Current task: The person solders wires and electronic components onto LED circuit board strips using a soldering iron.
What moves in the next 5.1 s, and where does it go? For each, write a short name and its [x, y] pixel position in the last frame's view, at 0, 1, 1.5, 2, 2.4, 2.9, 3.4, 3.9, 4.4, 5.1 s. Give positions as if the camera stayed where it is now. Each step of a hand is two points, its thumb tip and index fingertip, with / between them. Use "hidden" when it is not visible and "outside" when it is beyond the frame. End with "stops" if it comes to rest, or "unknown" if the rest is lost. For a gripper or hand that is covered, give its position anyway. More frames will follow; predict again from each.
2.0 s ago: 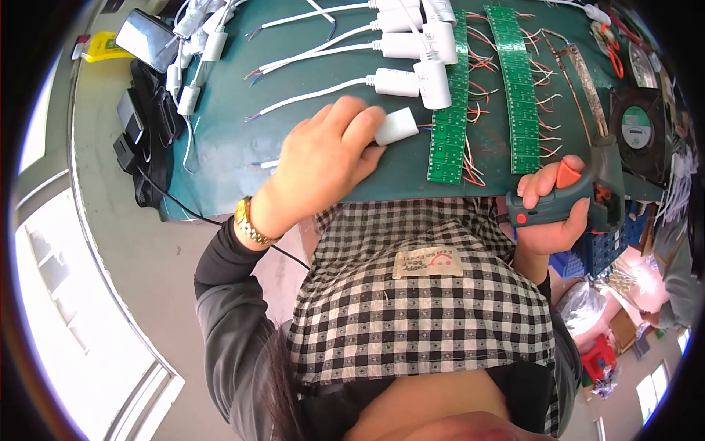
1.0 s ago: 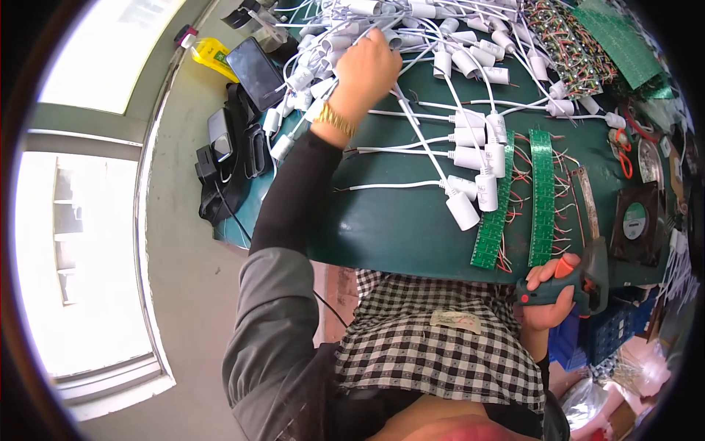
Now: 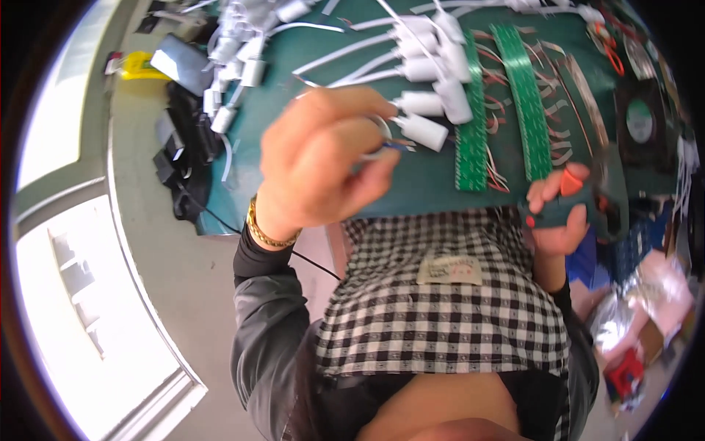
dark green soldering gun with orange trigger: [600, 201] [550, 249] [545, 253] [566, 247] [556, 248] [552, 252] [548, 250] [557, 252] [557, 255] [538, 257]
white cylindrical cap with cable: [372, 138] [432, 166] [433, 168] [435, 167] hidden hidden hidden hidden hidden hidden
left hand: [385, 140]/[374, 127] [441, 166]/[438, 164] [450, 146]/[447, 148] [448, 156]/[445, 154] [439, 159]/[437, 158] [450, 152]/[447, 148] [442, 159]/[444, 146] [444, 159]/[445, 147] [437, 156]/[442, 151] [439, 155]/[444, 141]
right hand: [586, 218]/[570, 164] [527, 281]/[520, 257] [525, 276]/[522, 251] [540, 274]/[538, 228] [534, 278]/[526, 246] [527, 285]/[524, 255] [525, 283]/[522, 252] [530, 281]/[527, 249] [529, 279]/[524, 256] [518, 271]/[520, 252]

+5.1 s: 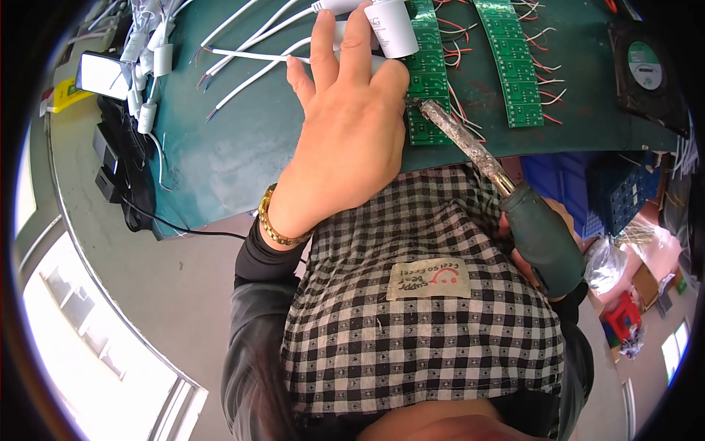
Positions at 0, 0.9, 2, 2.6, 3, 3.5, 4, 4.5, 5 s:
dark green soldering gun with orange trigger: [531, 218] [569, 222] [620, 159] [615, 156] [616, 159] [628, 158] [622, 162] [614, 166] [620, 168]
white cylindrical cap with cable: hidden hidden [402, 86] [420, 92] [430, 74] stops
white cylindrical cap with cable: [163, 60] [163, 60] [163, 60] [163, 60] [158, 40] [204, 14] outside outside [148, 98]
left hand: [389, 101]/[393, 82] [384, 100]/[392, 89] [344, 108]/[358, 94] [508, 55]/[525, 28] [170, 50]/[159, 47] [180, 79]/[188, 52] outside outside [194, 76]/[139, 59]
right hand: [508, 236]/[509, 213] [527, 255]/[529, 204] [618, 179]/[595, 106] [607, 188]/[594, 118] [608, 189]/[595, 118] [615, 190]/[599, 118] [613, 193]/[601, 122] [604, 195]/[594, 122] [609, 202]/[597, 120]

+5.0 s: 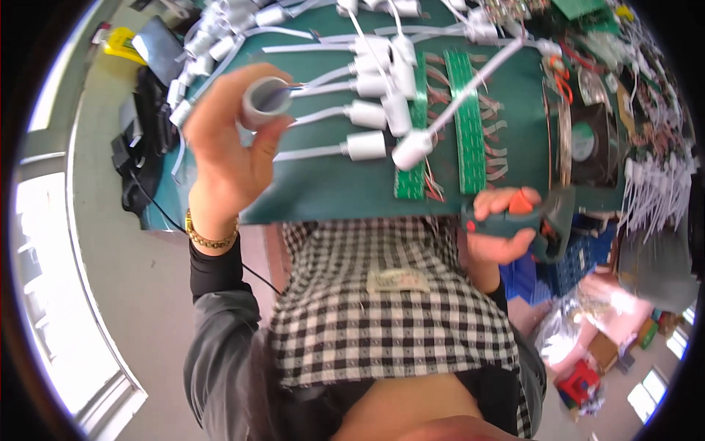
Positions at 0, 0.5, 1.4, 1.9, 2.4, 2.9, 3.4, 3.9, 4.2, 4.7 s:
dark green soldering gun with orange trigger: [545, 218] [548, 230] [511, 271] [492, 273] [489, 274] [493, 285] [507, 287] [493, 276] [494, 277] [495, 283]
white cylindrical cap with cable: [264, 101] [360, 177] [378, 194] [371, 191] [373, 190] [375, 192] stops
left hand: [276, 103]/[261, 73] [369, 182]/[370, 168] [389, 190]/[389, 183] [381, 188]/[381, 183] [381, 184]/[384, 179] [384, 183]/[386, 179] [383, 183]/[385, 180] [386, 188]/[387, 182] stops
right hand: [536, 244]/[529, 187] [541, 252]/[529, 199] [479, 299]/[484, 256] [473, 304]/[464, 268] [470, 302]/[463, 268] [457, 277]/[463, 280] [464, 277]/[466, 282] [475, 294]/[470, 262] [468, 292]/[468, 259] [464, 267]/[467, 286]

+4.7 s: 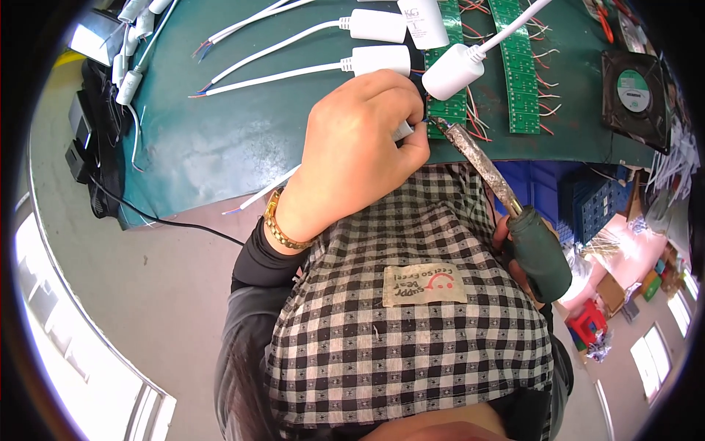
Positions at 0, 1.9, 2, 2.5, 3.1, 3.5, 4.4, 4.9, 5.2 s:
dark green soldering gun with orange trigger: [532, 237] [579, 223] [579, 234] [555, 261] [554, 283] [586, 297] [570, 324] [576, 324] [584, 317]
green circuit board strip with short wires: [449, 35] [449, 35] [449, 35] [383, 91] [303, 101] hidden hidden hidden hidden
white cylindrical cap with cable: [381, 61] [381, 61] [381, 61] [330, 66] [253, 96] hidden hidden hidden hidden
white cylindrical cap with cable: [453, 72] [453, 72] [453, 72] [387, 75] [291, 100] hidden hidden hidden hidden
white cylindrical cap with cable: [401, 131] [399, 118] [399, 118] [321, 124] [263, 155] hidden hidden hidden hidden
left hand: [409, 124]/[411, 118] [388, 106]/[390, 88] outside [378, 41]/[427, 27] [306, 65]/[310, 49] unknown
right hand: [499, 218]/[499, 237] [554, 240]/[558, 196] [549, 251]/[555, 207] [531, 267]/[544, 237] [530, 281]/[551, 261] [574, 286]/[588, 276] [564, 322]/[567, 317] [573, 316]/[575, 309] [581, 311]/[585, 302]

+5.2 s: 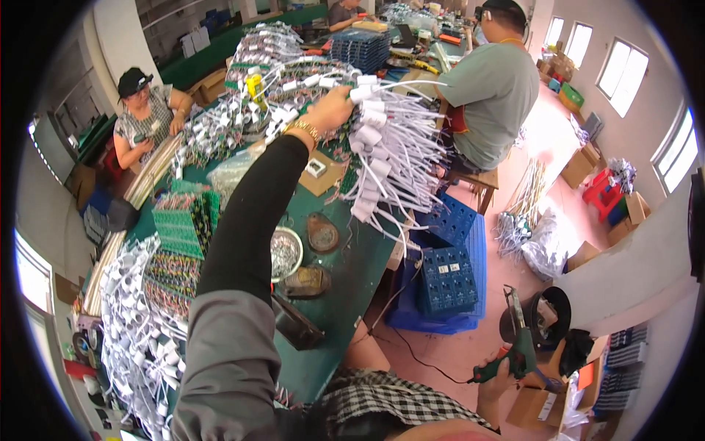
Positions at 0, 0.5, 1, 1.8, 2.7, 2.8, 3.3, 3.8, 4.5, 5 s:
dark green soldering gun with orange trigger: [520, 351] [526, 358] [498, 343] [408, 393] [359, 391] [359, 392] [364, 390] [357, 390] [293, 376] [290, 383]
white cylindrical cap with cable: hidden hidden hidden [202, 332] [258, 430] [266, 427] [243, 413] [238, 419] [228, 387] [230, 388]
left hand: [351, 96]/[352, 91] [345, 106]/[330, 104] [206, 351]/[205, 338] [209, 339]/[206, 337] [264, 431]/[252, 418] [271, 430]/[260, 419] [248, 413]/[241, 407] [241, 417]/[236, 416] [230, 383]/[226, 383] [234, 388]/[229, 386]
right hand: [508, 358]/[508, 345] [512, 367]/[512, 353] [493, 356]/[478, 334] [413, 408]/[389, 387] [371, 410]/[346, 389] [369, 408]/[346, 389] [370, 407]/[348, 387] [361, 409]/[344, 388] [299, 404]/[294, 380] [294, 412]/[291, 391]

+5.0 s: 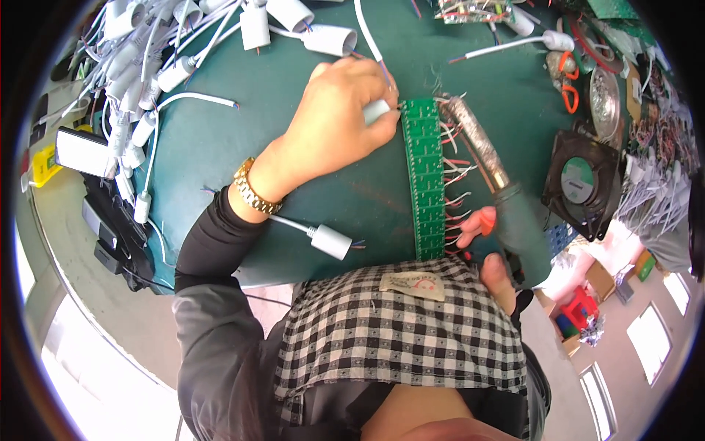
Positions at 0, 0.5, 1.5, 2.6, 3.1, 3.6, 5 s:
dark green soldering gun with orange trigger: [514, 218] [516, 199] [519, 229] [498, 216] [504, 224] [514, 224] [499, 214]
right hand: [487, 259]/[477, 209] [498, 236]/[489, 194] [489, 269]/[486, 213] [468, 253]/[462, 234] [474, 259]/[475, 221] [483, 266]/[481, 214] [469, 249]/[466, 227]

